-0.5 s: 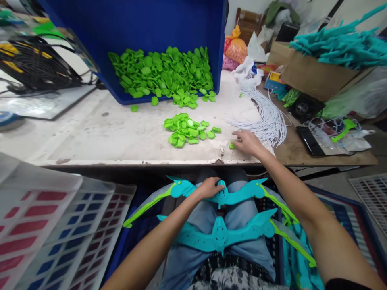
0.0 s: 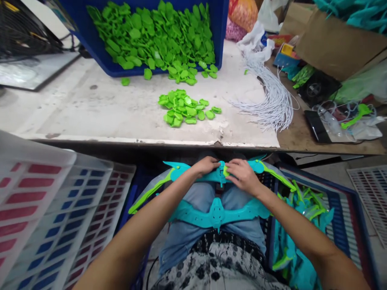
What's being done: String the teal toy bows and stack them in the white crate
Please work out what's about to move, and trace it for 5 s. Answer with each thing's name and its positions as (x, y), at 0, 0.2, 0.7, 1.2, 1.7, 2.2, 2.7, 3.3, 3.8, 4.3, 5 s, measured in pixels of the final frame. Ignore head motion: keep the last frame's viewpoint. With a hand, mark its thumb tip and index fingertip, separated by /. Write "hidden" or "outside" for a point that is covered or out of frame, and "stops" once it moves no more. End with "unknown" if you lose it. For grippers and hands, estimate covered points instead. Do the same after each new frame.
teal toy bow with green tips: (216, 213) (216, 213) (216, 213) (216, 213) (216, 214) (224, 209) (223, 212) (222, 207) (222, 212) stops
small green plastic cap: hidden hidden hidden hidden (206, 110) (225, 174) (223, 210) stops
small green plastic cap: hidden hidden hidden hidden hidden hidden hidden hidden (210, 113) (231, 133) (222, 176)
left hand: (226, 165)/(221, 169) (226, 164)/(221, 169) (227, 168)/(222, 171) (223, 169)/(219, 170) (221, 200)/(221, 191) (225, 203)/(226, 201) (226, 204)/(225, 205) (223, 208)/(225, 204) (222, 184)/(225, 168) (220, 175)/(219, 169) (220, 170)/(216, 170)
right hand: (226, 173)/(223, 169) (223, 180)/(221, 176) (222, 176)/(221, 169) (220, 178)/(218, 163) (211, 116)/(204, 118) (223, 179)/(219, 170) (223, 217)/(219, 210) (221, 219)/(220, 196) (210, 114)/(210, 111) (233, 133)/(231, 133) (225, 182)/(219, 178)

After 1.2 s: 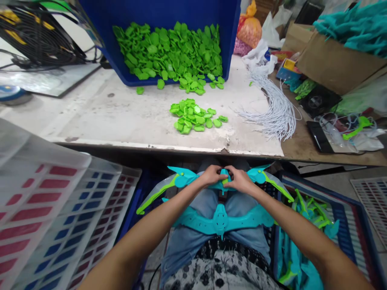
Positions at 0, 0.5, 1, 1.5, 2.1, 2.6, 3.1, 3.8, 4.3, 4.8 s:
teal toy bow with green tips: (221, 221) (221, 222) (229, 217) (228, 220) (226, 216) (227, 220) stops
small green plastic cap: hidden (214, 120) (232, 181) (228, 219) stops
small green plastic cap: hidden hidden hidden hidden hidden (217, 122) (236, 142) (227, 184) stops
left hand: (228, 177)/(224, 177) (226, 208)/(226, 198) (230, 211)/(230, 209) (231, 212)/(230, 213) (228, 217)/(229, 212) (227, 192)/(230, 176) (225, 183)/(224, 176) (226, 178)/(221, 177) (229, 183)/(222, 177) (229, 181)/(222, 173)
right hand: (225, 186)/(223, 171) (218, 126)/(212, 127) (230, 187)/(226, 178) (228, 225)/(224, 219) (226, 227)/(225, 203) (217, 123)/(217, 121) (239, 142)/(237, 141) (230, 189)/(224, 185) (227, 185)/(228, 176) (226, 183)/(225, 169)

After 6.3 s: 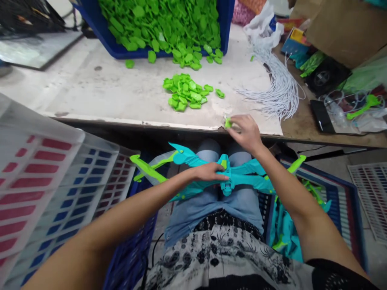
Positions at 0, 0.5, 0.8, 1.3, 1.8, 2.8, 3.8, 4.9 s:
teal toy bow with green tips: (226, 184) (228, 185) (227, 183) (228, 189) (221, 197) (219, 197) (223, 198) (223, 198)
small green plastic cap: (227, 122) (229, 183) (225, 191) (222, 194) (218, 196) hidden (213, 194) (213, 194)
white elastic string: hidden hidden hidden hidden hidden (298, 166) (284, 162) (285, 160)
white elastic string: hidden hidden hidden hidden hidden (297, 158) (289, 156) (289, 155)
left hand: (231, 180)/(222, 180) (235, 178)/(224, 182) (230, 187)/(222, 181) (227, 197)/(224, 188) (213, 196)/(223, 187) (245, 188)/(245, 178) (292, 222)/(293, 225) (298, 225)/(296, 226)
right hand: (228, 131)/(226, 127) (233, 190)/(228, 185) (226, 192)/(229, 176) (224, 197)/(229, 183) (281, 131)/(277, 131) (315, 231)/(316, 233) (306, 227)/(302, 227) (306, 225)/(303, 227)

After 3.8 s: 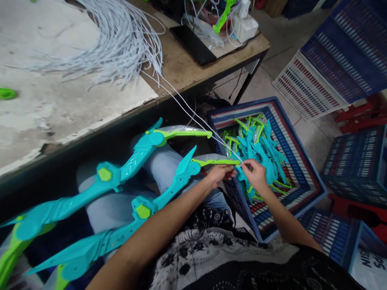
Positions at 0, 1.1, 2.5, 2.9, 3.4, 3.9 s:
white elastic string: (195, 121) (194, 119) (195, 115) (194, 118) (193, 201) (175, 219)
white elastic string: (193, 112) (192, 112) (193, 110) (192, 112) (197, 112) (185, 117)
left hand: (234, 167)/(236, 169) (238, 166)/(237, 168) (235, 167)/(237, 168) (238, 164)/(237, 167) (144, 236)/(138, 253) (106, 251)/(114, 233)
right hand: (242, 164)/(241, 165) (241, 163)/(241, 164) (239, 163)/(239, 165) (240, 163)/(237, 161) (240, 164)/(238, 163) (237, 155)/(237, 154)

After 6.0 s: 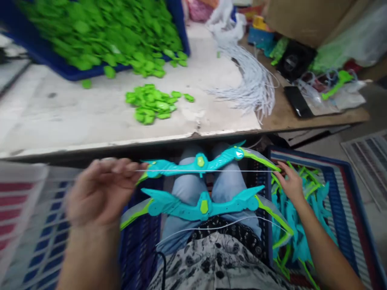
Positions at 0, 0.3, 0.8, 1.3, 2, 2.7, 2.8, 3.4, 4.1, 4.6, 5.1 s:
teal toy bow with green tips: (201, 164) (197, 165) (204, 168) (201, 168) (190, 173) (171, 183) (169, 183) (160, 185) (161, 186) (157, 188) (171, 183)
small green plastic cap: (201, 161) (199, 162) hidden hidden hidden hidden hidden hidden hidden (162, 180) (175, 175)
white elastic string: (209, 171) (208, 190) (181, 196) (178, 190) (176, 192) (167, 202) (166, 202) (167, 197) (178, 198) (182, 198) (199, 193)
left hand: (107, 163)/(118, 171) (162, 185)/(166, 181) (94, 189)/(110, 189) (80, 189)/(91, 186) (83, 184)/(85, 180) (99, 184)/(99, 179) (98, 183)/(99, 179) (65, 165)/(89, 163) (52, 176)/(75, 172) (64, 175)/(76, 168) (89, 172)/(99, 167)
right hand: (275, 171)/(277, 161) (212, 173)/(208, 165) (194, 174)/(185, 166) (191, 174)/(189, 165) (194, 174)/(190, 165) (82, 181)/(85, 182) (83, 182)/(92, 184) (62, 176)/(67, 179) (74, 171)/(63, 171) (73, 170)/(66, 174) (87, 167)/(89, 173)

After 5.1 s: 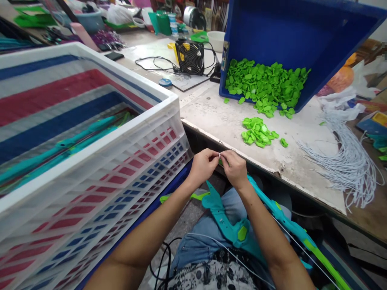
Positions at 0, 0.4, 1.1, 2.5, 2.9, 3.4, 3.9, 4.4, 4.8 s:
teal toy bow with green tips: (241, 234) (241, 234) (241, 234) (252, 254) (254, 256) (254, 256) (241, 262) (239, 264) (243, 250)
small green plastic cap: (278, 205) (277, 206) (278, 211) (277, 216) stops
white elastic string: (229, 251) (229, 251) (229, 251) (235, 273) (229, 260) (228, 258) (225, 255) (228, 253) (242, 236)
white elastic string: (290, 236) (293, 247) (303, 285) hidden hidden hidden hidden hidden hidden
left hand: (217, 157)/(221, 157) (219, 157)/(219, 160) (207, 176)/(211, 172) (184, 214)/(185, 215) (180, 190)/(179, 192) (180, 189)/(179, 192) (180, 182)/(183, 176) (189, 180)/(185, 178) (199, 165)/(204, 170)
right hand: (221, 155)/(216, 157) (223, 157)/(219, 160) (219, 167)/(217, 170) (198, 208)/(193, 193) (200, 209)/(195, 193) (199, 208)/(195, 192) (196, 201)/(193, 187) (190, 170)/(192, 175) (206, 157)/(205, 161)

